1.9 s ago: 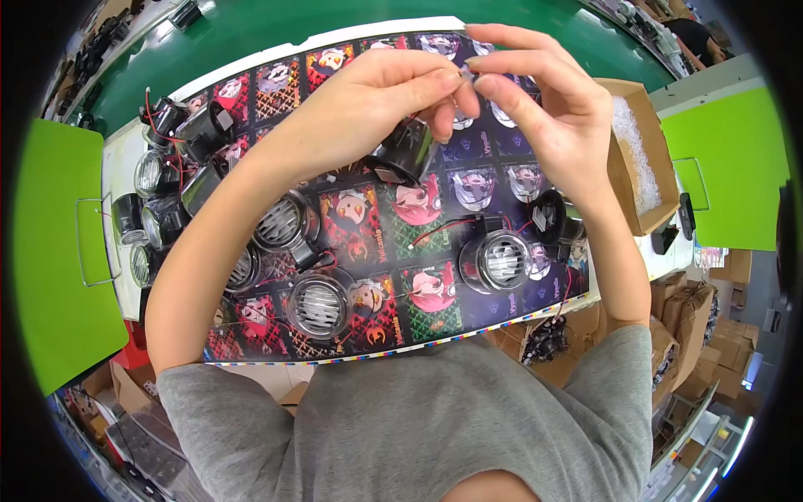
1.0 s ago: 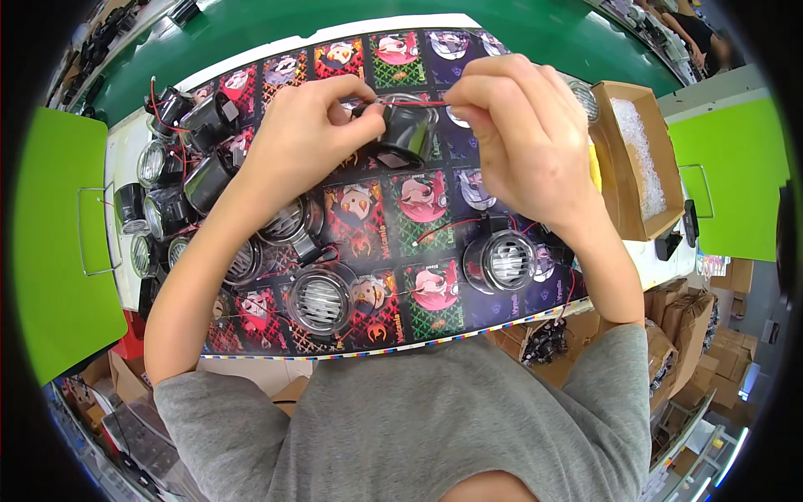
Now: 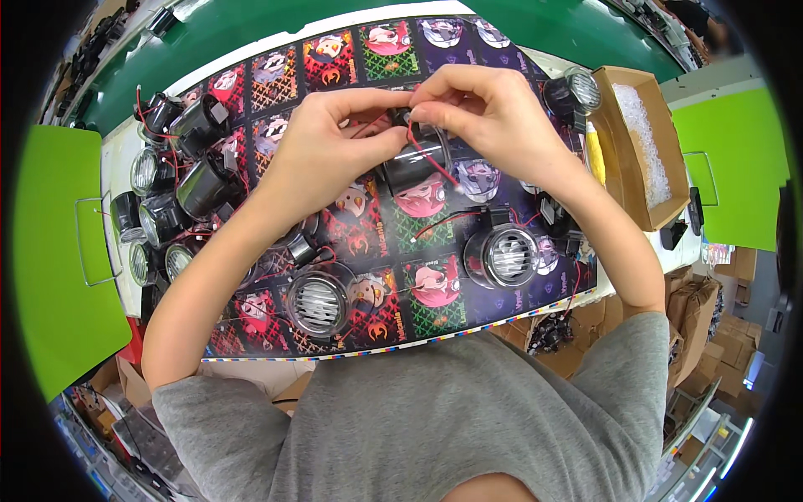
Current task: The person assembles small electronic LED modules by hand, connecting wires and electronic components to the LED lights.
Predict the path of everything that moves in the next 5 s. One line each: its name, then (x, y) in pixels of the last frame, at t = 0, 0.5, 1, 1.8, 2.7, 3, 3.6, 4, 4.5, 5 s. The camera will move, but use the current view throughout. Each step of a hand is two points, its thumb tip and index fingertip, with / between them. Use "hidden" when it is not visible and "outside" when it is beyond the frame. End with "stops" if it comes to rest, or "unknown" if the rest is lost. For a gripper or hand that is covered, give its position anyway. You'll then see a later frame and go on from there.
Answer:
black LED module with red wires: (414, 158) (406, 170) (413, 171) (410, 177) (427, 174) (434, 180) (435, 184) (425, 170) (429, 165) (422, 170)
left hand: (411, 134)/(413, 101) (418, 155)/(409, 107) (425, 157)/(414, 95) (428, 136)/(432, 124) (437, 153)/(438, 122) (445, 153)/(448, 126) (447, 145)/(452, 125) (437, 138)/(446, 122) (436, 135)/(441, 119) (431, 118)/(429, 99)
right hand: (421, 111)/(419, 102) (425, 131)/(419, 117) (437, 145)/(427, 124) (435, 139)/(428, 119) (457, 151)/(455, 135) (461, 152)/(479, 144) (452, 150)/(475, 139) (447, 147)/(463, 140) (445, 137)/(461, 136) (454, 154)/(444, 129)

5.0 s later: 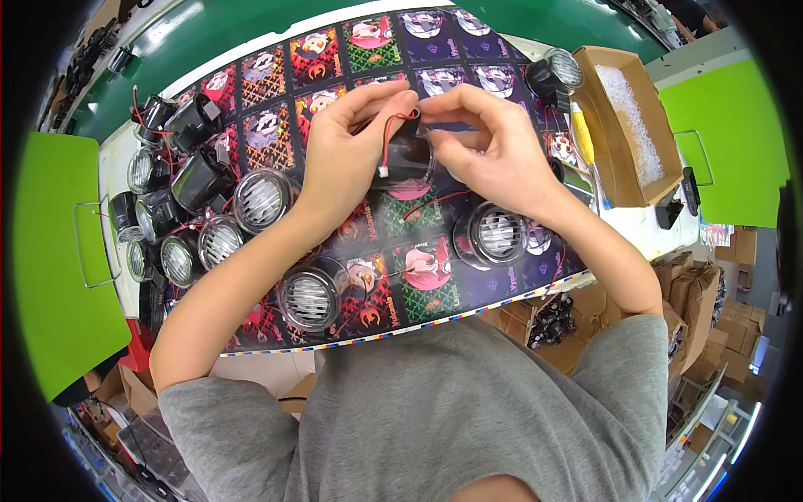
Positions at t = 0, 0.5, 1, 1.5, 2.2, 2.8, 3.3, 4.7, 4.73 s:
black LED module with red wires: (405, 153) (400, 188) (390, 181) (383, 180) (391, 182) (387, 184) (403, 154) (437, 149) (436, 150)
left hand: (411, 102)/(409, 85) (382, 188)/(420, 145) (363, 168)/(381, 158) (394, 105)/(415, 101) (424, 92)/(432, 100) (420, 88)/(433, 98) (433, 167)/(402, 85) (431, 151)/(435, 106) (431, 150)/(436, 107)
right hand: (435, 135)/(425, 112) (625, 135)/(626, 139) (614, 146)/(614, 143) (633, 141)/(628, 126) (485, 92)/(485, 1) (444, 100)/(442, 25) (471, 67)/(474, 53) (459, 135)/(460, 122) (459, 136)/(460, 122)

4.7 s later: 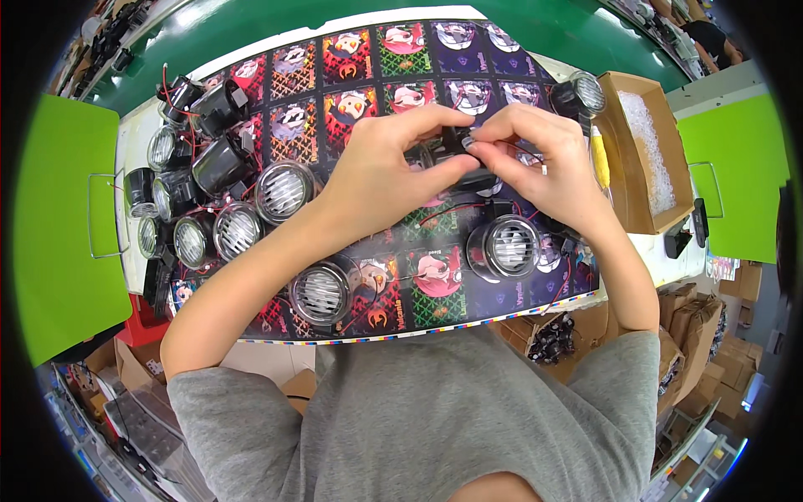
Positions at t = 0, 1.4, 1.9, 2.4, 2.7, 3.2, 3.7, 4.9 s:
black LED module with red wires: (459, 161) (458, 165) (469, 160) (496, 152) (493, 156) (492, 148) (490, 155) (250, 39)
left hand: (454, 160)/(463, 119) (450, 145)/(466, 116) (464, 139)/(482, 110) (505, 132)/(512, 116) (495, 135)/(516, 119) (500, 133)/(498, 113) (504, 133)/(505, 115) (251, 14)/(238, 7)
right hand: (483, 149)/(486, 136) (478, 149)/(490, 143) (486, 139)/(505, 134) (518, 133)/(534, 132) (516, 138)/(529, 135) (523, 136)/(523, 122) (517, 136)/(537, 135) (639, 128)/(635, 104)

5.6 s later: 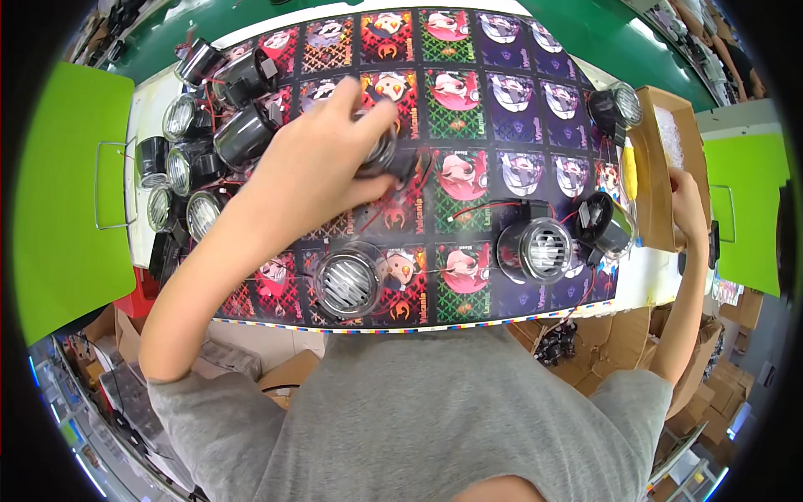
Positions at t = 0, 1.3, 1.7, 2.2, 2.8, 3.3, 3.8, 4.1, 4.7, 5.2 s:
black LED module with red wires: (376, 144) (455, 124) (453, 134) (457, 134) (475, 126) (521, 107) (514, 98) (515, 103) (523, 117) (530, 128)
left hand: (375, 178)/(388, 122) (534, 75)/(540, 75) (540, 83)/(538, 83) (548, 88)/(546, 90) (558, 87)/(557, 92) (536, 83)/(516, 72) (538, 107)/(526, 93) (530, 119)/(523, 80) (547, 143)/(530, 91) (546, 127)/(531, 103)
right hand: (657, 184)/(662, 186) (564, 113)/(564, 93) (576, 109)/(575, 90) (568, 109)/(569, 83) (591, 82)/(601, 70) (586, 37)/outside (602, 79)/(599, 62) (545, 100)/(532, 85) (546, 116)/(544, 101) (548, 122)/(551, 109)

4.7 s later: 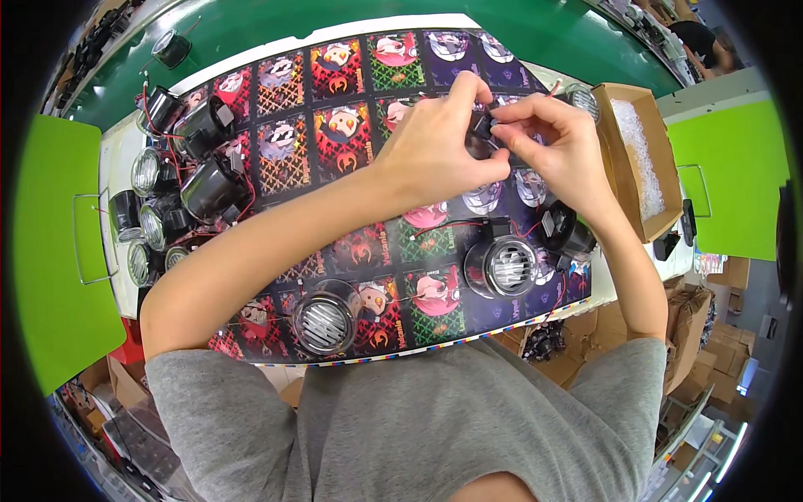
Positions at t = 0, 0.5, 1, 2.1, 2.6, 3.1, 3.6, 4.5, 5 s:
black LED module with red wires: (477, 136) (484, 146) (469, 172) (484, 179) (487, 182) (489, 179) (483, 179) (491, 180) (489, 181)
left hand: (503, 158)/(482, 107) (501, 143)/(483, 120) (487, 127)/(482, 126) (494, 145)/(489, 132) (497, 145)/(497, 135) (494, 143)/(500, 130) (485, 146)/(483, 129) stops
right hand: (501, 130)/(497, 115) (503, 136)/(505, 122) (497, 137)/(511, 129) (512, 144)/(515, 139) (511, 148)/(527, 147) (508, 149)/(525, 145) (495, 158)/(502, 161) (512, 148)/(522, 148) (506, 153)/(512, 144)

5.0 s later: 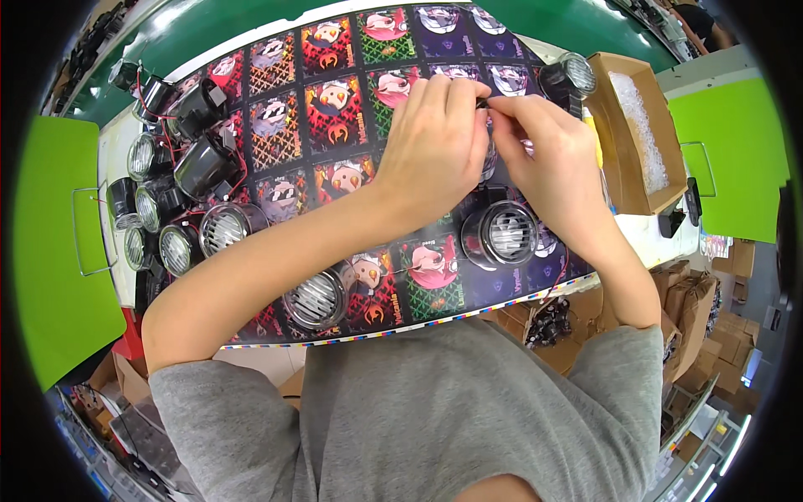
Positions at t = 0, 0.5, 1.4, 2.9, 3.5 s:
black LED module with red wires: (482, 148) (485, 151) (428, 135) (387, 163) (405, 159)
left hand: (481, 118)/(480, 98) (480, 116)/(486, 100) (445, 104)/(439, 89) (437, 73)/(445, 81) (456, 88)/(462, 88)
right hand: (498, 118)/(503, 108) (501, 120)/(517, 115) (612, 109)/(603, 91) (660, 117)/(660, 104) (481, 89)/(471, 36)

